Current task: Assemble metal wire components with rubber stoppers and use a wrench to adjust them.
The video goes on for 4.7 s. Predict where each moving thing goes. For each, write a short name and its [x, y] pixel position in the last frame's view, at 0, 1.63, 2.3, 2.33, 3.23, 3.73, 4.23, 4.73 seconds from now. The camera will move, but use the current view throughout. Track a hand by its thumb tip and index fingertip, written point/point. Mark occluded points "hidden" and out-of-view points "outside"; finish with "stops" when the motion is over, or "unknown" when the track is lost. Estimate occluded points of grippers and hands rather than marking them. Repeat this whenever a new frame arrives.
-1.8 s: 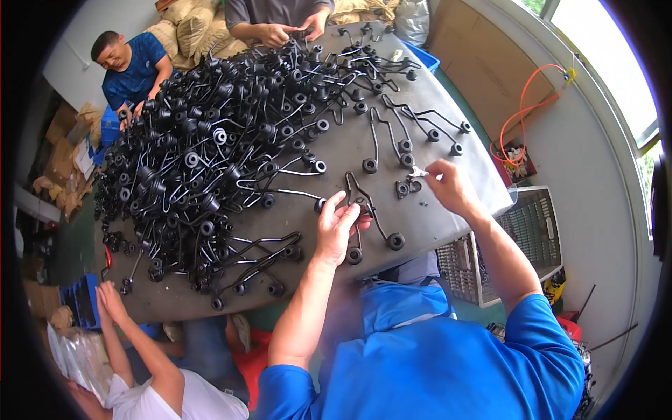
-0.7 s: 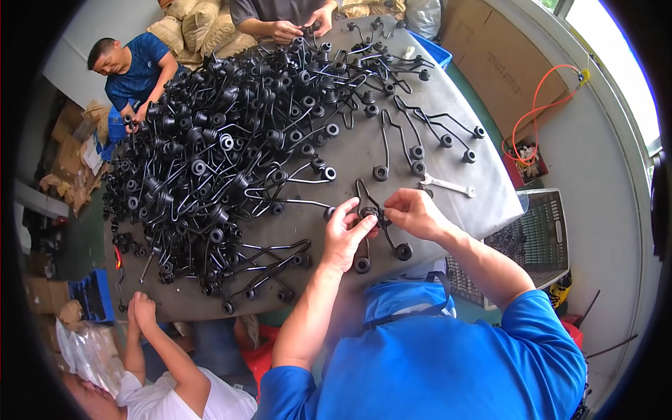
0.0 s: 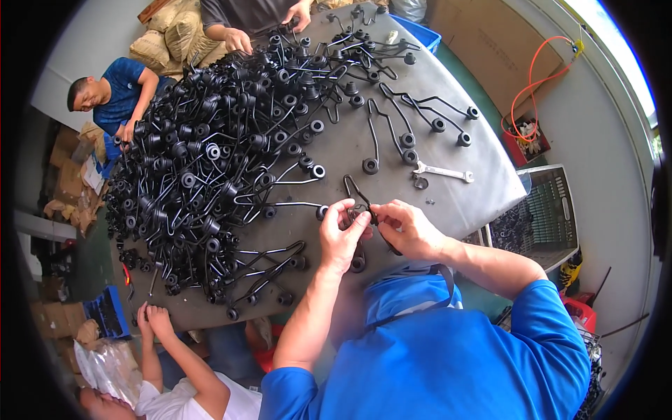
black V-shaped wire with rubber stoppers: [366, 215] [367, 224] [368, 221] [367, 221] [367, 222] [374, 218] [377, 218] [355, 207]
small black clamp plate: [373, 217] hidden [367, 218] [366, 219] [363, 219] [371, 218] [364, 215] [357, 210]
small black nut: [419, 183] [419, 183] [395, 192] [387, 197] [365, 220] [372, 218] [366, 214] [360, 209]
left hand: [364, 212]/[352, 201] [358, 218]/[356, 200] [349, 213]/[357, 198] [349, 212]/[357, 198] [350, 206]/[358, 198] [354, 201]/[364, 195] [353, 197]/[366, 193] [346, 206]/[330, 186]
right hand: [384, 227]/[372, 209] [371, 226]/[364, 214] [400, 198]/[401, 193] [395, 203]/[395, 199] [375, 220]/[373, 215] [372, 212]/[388, 221] [375, 206]/[387, 214] [417, 179]/[417, 163]

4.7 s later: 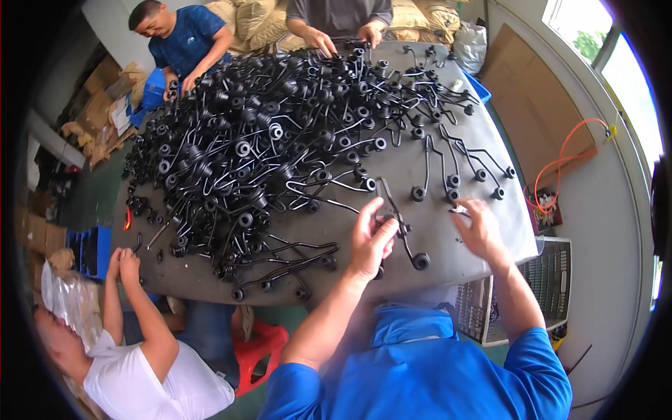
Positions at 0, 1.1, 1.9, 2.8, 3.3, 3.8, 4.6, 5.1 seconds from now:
silver open-end wrench: [462, 212] [407, 221] [422, 250] [428, 240] [478, 219] stops
black V-shaped wire with rubber stoppers: [399, 226] [373, 203] [421, 219] [388, 207] [403, 218] [515, 224] hidden hidden
black V-shaped wire with rubber stoppers: [434, 168] [434, 168] [434, 168] [434, 168] [434, 168] [434, 168] [420, 192] [408, 213]
small black nut: [407, 228] [385, 202] hidden [408, 225] [415, 219] hidden hidden hidden
left hand: [394, 222]/[381, 200] [368, 202]/[343, 185] [424, 252]/[399, 192] [397, 231]/[397, 212] [371, 195]/[390, 191] [474, 215]/[466, 179] [400, 217]/[404, 191] [367, 219]/[348, 209]
right hand: [456, 217]/[459, 203] [424, 248]/[426, 237] [425, 231]/[418, 251] [442, 248]/[434, 254] [494, 217]/[495, 219] [513, 242]/[512, 242] [522, 318]/[522, 324] [508, 212]/[507, 205]

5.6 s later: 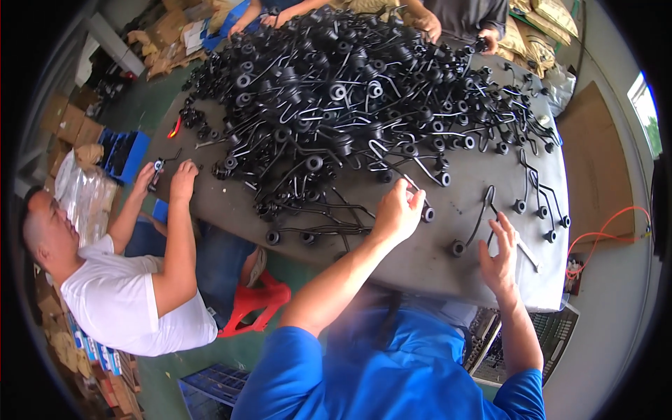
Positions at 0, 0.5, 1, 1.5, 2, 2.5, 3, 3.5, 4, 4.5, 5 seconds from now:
black threaded clamp fitting: hidden hidden [278, 192] [269, 200] [394, 232] [505, 232] [491, 239] [488, 234] [486, 233] [488, 230] [497, 211]
left hand: [420, 193]/[410, 189] [291, 207]/[283, 182] [278, 194]/[275, 177] [266, 193]/[264, 180] [393, 223]/[391, 204] [504, 241]/[505, 223] [489, 232]/[493, 226] [483, 220]/[485, 211] [481, 220]/[483, 211] [487, 214]/[488, 204] [505, 215]/[508, 191]
right hand: [486, 244]/[493, 222] [474, 236]/[479, 212] [475, 241]/[480, 220] unknown

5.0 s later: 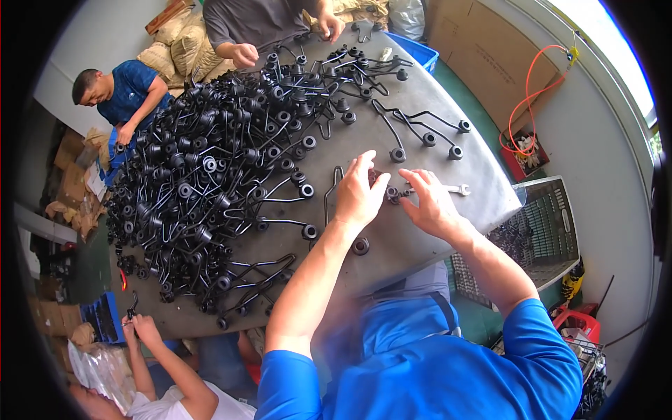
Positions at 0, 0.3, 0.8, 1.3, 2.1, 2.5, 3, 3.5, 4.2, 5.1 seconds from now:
black V-shaped wire with rubber stoppers: [334, 194] [334, 194] [334, 194] [334, 194] [368, 227] stops
black threaded clamp fitting: [375, 178] [390, 220] [374, 216] [370, 206] [366, 220] stops
small black clamp plate: [393, 194] [393, 194] hidden hidden hidden [384, 189] [377, 223] [378, 225] [375, 227] [375, 229]
left hand: [386, 176]/[372, 153] [376, 212]/[355, 173] [362, 241]/[352, 213] [353, 199]/[354, 205] [355, 220]/[351, 204] [358, 221]/[351, 201] [356, 220]/[352, 202] [371, 222]/[359, 206] [364, 219]/[355, 207] [371, 223]/[364, 210]
right hand: [406, 200]/[403, 170] [388, 231]/[379, 207] [376, 228]/[371, 202] [361, 225]/[358, 204] [375, 229]/[371, 201] [389, 193]/[397, 184] [383, 219]/[386, 216] [385, 233]/[382, 217] [381, 245]/[377, 219] [378, 247]/[374, 222]

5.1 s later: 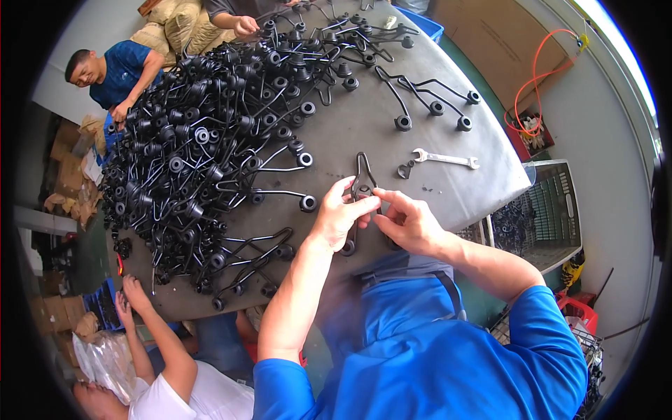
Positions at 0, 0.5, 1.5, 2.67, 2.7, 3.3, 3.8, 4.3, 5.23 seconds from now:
black V-shaped wire with rubber stoppers: [368, 196] [369, 201] [362, 199] [372, 200] [372, 200] [368, 198] [365, 199] [361, 198] [326, 199]
black threaded clamp fitting: [364, 193] [359, 198] [350, 196] [366, 201] [366, 202] [362, 203] [357, 204] [350, 202] [333, 192]
small black clamp plate: [377, 202] [372, 199] [363, 195] [374, 202] [374, 202] [370, 201] [368, 203] [361, 200] [337, 192]
small black nut: [404, 170] [389, 179] hidden [359, 203] [358, 204] [362, 204] [366, 207] [361, 203] [316, 194]
left hand: [373, 195]/[366, 182] [344, 170]/[360, 186] [331, 168]/[364, 183] [349, 173]/[365, 186] [349, 173]/[365, 187] [340, 176]/[358, 181] [334, 175]/[356, 179] [322, 175]/[355, 178] [312, 173]/[329, 172]
right hand: [380, 221]/[376, 194] [400, 181]/[399, 172] [411, 165]/[407, 150] [379, 194]/[391, 206] [379, 193]/[392, 207] [384, 180]/[393, 206] [379, 183]/[386, 205] [388, 185]/[390, 201] [439, 172]/[436, 151]

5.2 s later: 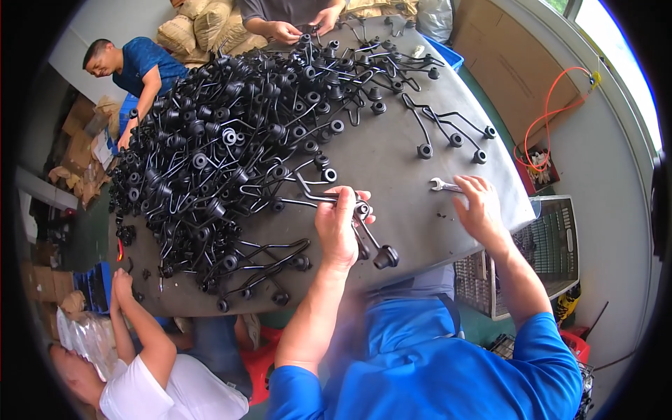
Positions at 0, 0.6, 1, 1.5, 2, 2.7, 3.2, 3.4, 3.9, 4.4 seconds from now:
silver open-end wrench: [454, 188] [424, 229] [415, 236] [391, 224] [417, 224] [427, 184] [438, 181] stops
black V-shaped wire with rubber stoppers: [352, 215] [356, 229] [371, 237] [362, 203] [380, 216] [348, 217] [455, 217] [528, 231] hidden hidden
black threaded clamp fitting: [357, 210] [363, 234] [377, 249] [355, 201] [372, 221] [355, 218] [463, 239] [542, 219] hidden hidden
small black clamp plate: [361, 210] [368, 234] [381, 250] hidden hidden [358, 218] hidden hidden hidden hidden
small black nut: [363, 209] [370, 207] [374, 206] [380, 205] [372, 212] [360, 221] hidden hidden hidden hidden
left hand: [340, 189]/[355, 191] [360, 204]/[374, 215] [384, 218]/[392, 232] [368, 181]/[358, 193] [394, 211]/[368, 203] [341, 190]/[350, 194] [464, 212]/[474, 192] [464, 237]/[460, 211] [337, 252]/[335, 238] [244, 296]/[234, 282]
right hand: [454, 201]/[454, 181] [436, 228]/[429, 227] [427, 232]/[420, 229] [400, 237]/[390, 225] [441, 208]/[429, 200] [445, 175]/[440, 176] [442, 257]/[438, 237] [530, 224]/[524, 229] [543, 287]/[540, 289] [551, 185]/[551, 177]

